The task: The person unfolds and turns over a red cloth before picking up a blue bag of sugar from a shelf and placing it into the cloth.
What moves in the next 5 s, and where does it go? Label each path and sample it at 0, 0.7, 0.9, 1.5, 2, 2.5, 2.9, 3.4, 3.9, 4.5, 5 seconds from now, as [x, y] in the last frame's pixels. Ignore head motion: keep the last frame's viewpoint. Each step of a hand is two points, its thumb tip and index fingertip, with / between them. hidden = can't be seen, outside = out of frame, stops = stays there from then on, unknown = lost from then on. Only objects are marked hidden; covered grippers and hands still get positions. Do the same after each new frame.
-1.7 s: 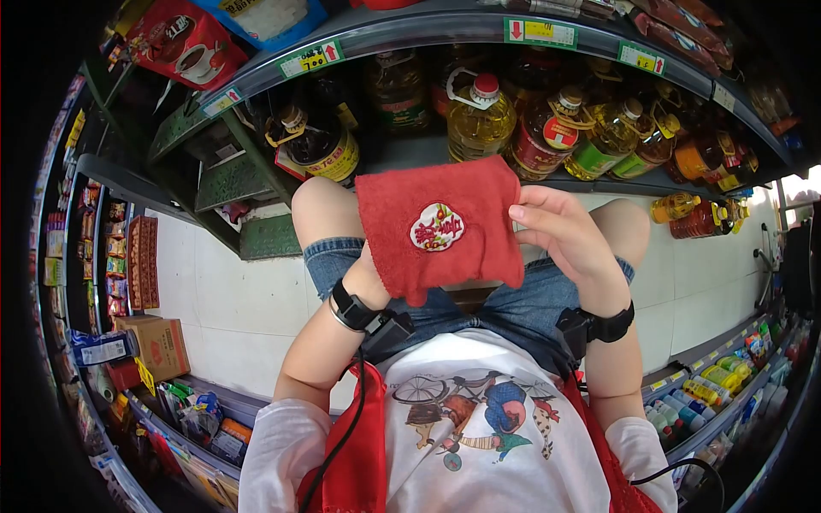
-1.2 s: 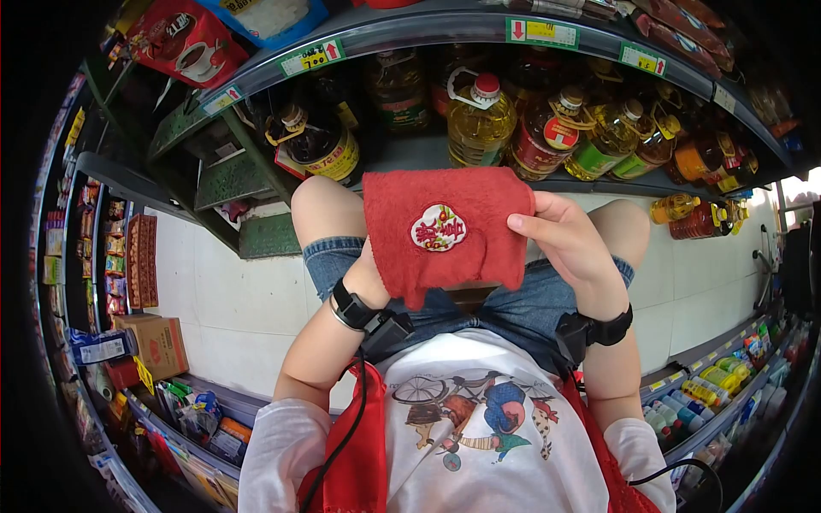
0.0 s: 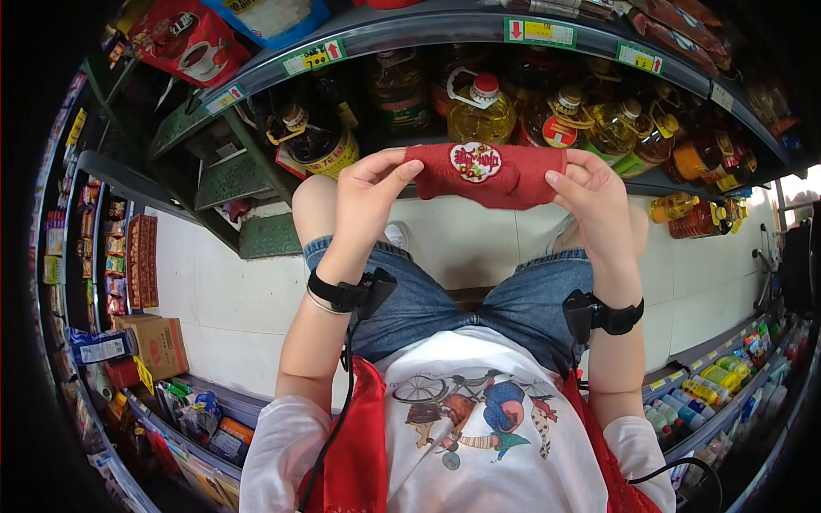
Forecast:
red cloth with embroidered patch: [486, 176] [488, 188] [490, 193] [474, 248] [495, 216] [493, 216] [459, 220] [471, 243] [471, 258] [470, 253] [482, 248]
left hand: [418, 166]/[422, 157] [420, 159]/[414, 146] [438, 174]/[432, 162] [479, 224]/[463, 205] [481, 241]/[476, 209] [437, 222]/[432, 206] [458, 226]/[453, 209] [471, 243]/[469, 226] [465, 241]/[476, 242] [469, 240]/[477, 237] [474, 258]/[475, 242]
right hand: [552, 172]/[553, 153] [562, 164]/[569, 144] [561, 172]/[570, 153] [478, 239]/[484, 205] [530, 213]/[527, 202] [554, 196]/[559, 189] [535, 199]/[547, 217] [478, 245]/[487, 228] [483, 254]/[496, 242] [484, 248]/[493, 237] [491, 255]/[504, 235]

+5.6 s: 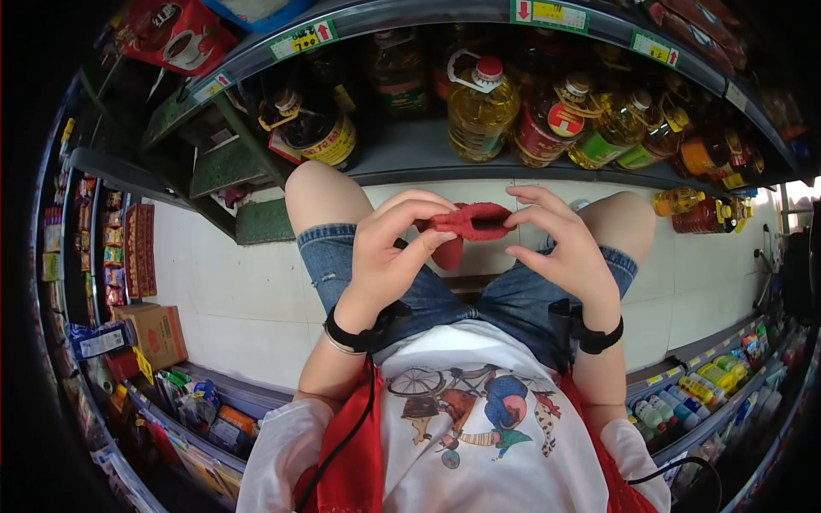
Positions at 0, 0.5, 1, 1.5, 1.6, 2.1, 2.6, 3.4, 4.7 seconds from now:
red cloth with embroidered patch: [467, 227] [466, 230] [463, 225] [486, 216] [483, 225] [470, 230] [449, 225] [451, 217] [439, 220]
left hand: [447, 235]/[445, 219] [441, 236]/[442, 218] [426, 226]/[428, 208] [408, 207]/[405, 206] [405, 207]/[399, 206] [384, 196]/[399, 190] [372, 190]/[397, 187] [390, 188]/[407, 187] [425, 188]/[422, 183]
right hand: [516, 251]/[517, 226] [513, 248]/[515, 228] [525, 240]/[530, 227] [564, 227]/[576, 216] [568, 226]/[577, 211] [555, 223]/[568, 202] [529, 258]/[541, 199] [515, 206]/[530, 175] [491, 203]/[478, 197]

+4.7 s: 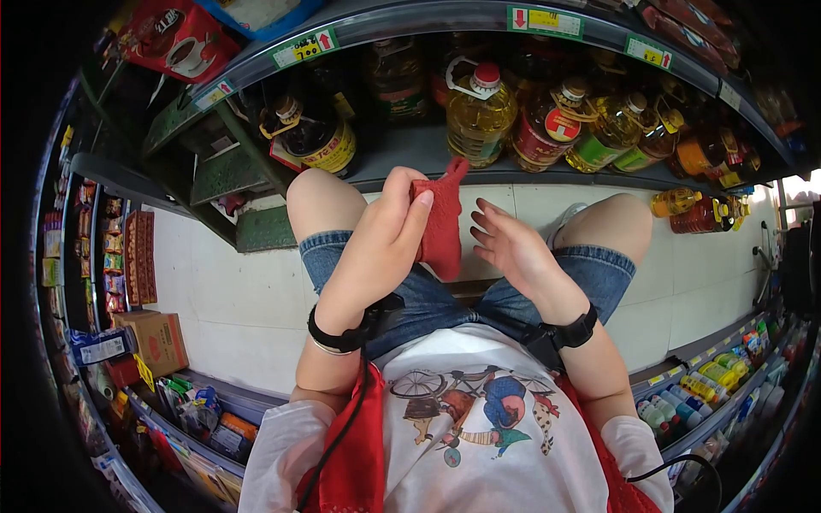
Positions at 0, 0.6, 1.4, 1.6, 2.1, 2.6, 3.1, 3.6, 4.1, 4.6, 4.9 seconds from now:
red cloth with embroidered patch: [441, 224] [465, 191] [542, 197] [532, 208] [523, 209] [509, 226] [526, 216] [545, 208] [505, 229] [497, 231] [494, 236]
left hand: [428, 193]/[425, 189] [487, 226]/[488, 210] [454, 208]/[452, 174] [493, 235]/[494, 201] [477, 236]/[487, 207] [473, 231]/[485, 189] [487, 246]/[494, 204] [468, 224]/[472, 201] [447, 193]/[455, 199] [439, 190]/[440, 205] [447, 193]/[446, 195]
right hand: [491, 207]/[477, 202] [480, 203]/[448, 201] [538, 205]/[526, 174] [544, 216]/[529, 180] [560, 197]/[533, 163] [552, 205]/[524, 176] [572, 197]/[542, 169] [517, 187]/[514, 157] [475, 254]/[458, 206] [472, 254]/[465, 216] [471, 261]/[467, 218]

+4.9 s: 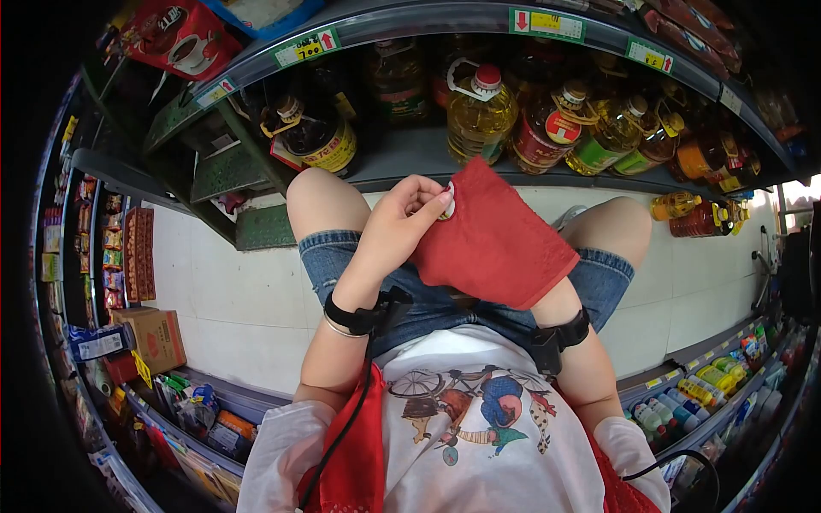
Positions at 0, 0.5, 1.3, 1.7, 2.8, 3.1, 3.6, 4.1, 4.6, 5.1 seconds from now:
red cloth with embroidered patch: [493, 237] [485, 241] [479, 250] [494, 228] [520, 221] [522, 221] [526, 223] [533, 227] stops
blue bag of rock sugar: [263, 14] [263, 14] [263, 14] [263, 14] [263, 14] [263, 14] [263, 14] [263, 14] outside outside
left hand: [446, 194]/[445, 196] [441, 196]/[438, 201] [333, 173]/[336, 160] [184, 108]/[166, 104] [230, 29]/[148, 62] [232, 30]/[152, 58] [206, 35]/[128, 47] [257, 27]/[213, 11] [276, 24]/[224, 4] [299, 18]/outside
right hand: [470, 263]/[466, 220] [475, 258]/[461, 219] [439, 253]/[433, 245] [462, 217]/[459, 213] [489, 204]/[493, 196] [491, 202]/[495, 197] [498, 204]/[500, 198] [506, 209]/[507, 206] stops

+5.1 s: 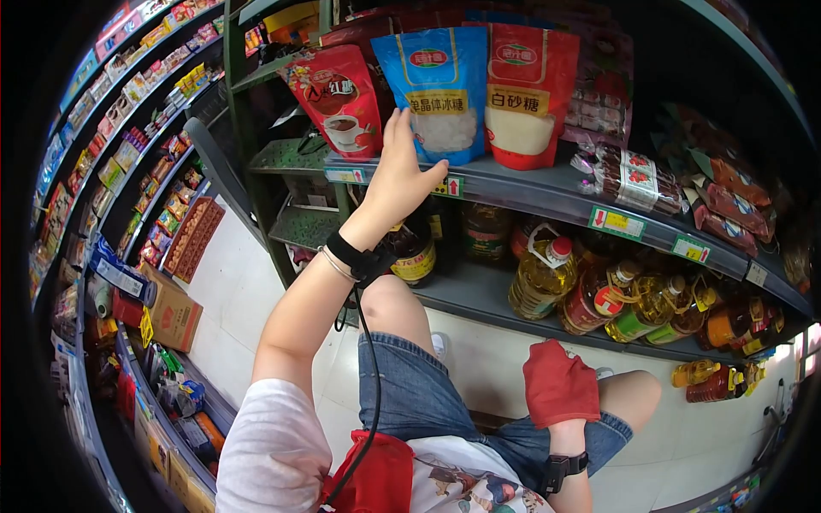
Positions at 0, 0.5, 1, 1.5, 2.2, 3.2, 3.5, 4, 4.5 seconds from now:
red cloth with embroidered patch: [561, 383] [560, 383] [562, 384] [561, 385] [562, 386] [565, 378] [562, 381] [549, 399] [546, 401]
blue bag of rock sugar: [437, 96] [447, 100] [435, 131] [428, 148] [431, 160] [430, 187] [527, 347] [582, 381] [579, 391]
left hand: [443, 164]/[402, 109] [444, 75]/[437, 13] [398, 118]/[408, 105] [386, 152]/[395, 133] [371, 191]/[400, 174] [417, 131]/[430, 111] [517, 336]/[532, 323] [553, 374]/[573, 367] [553, 395]/[566, 374]
right hand: [546, 367]/[547, 361] [546, 364]/[547, 363] [547, 366]/[550, 363] [546, 366]/[548, 363] [547, 366]/[549, 364] [552, 357]/[552, 356] [542, 364]/[549, 353] [536, 372]/[519, 356] [552, 364]/[534, 353]

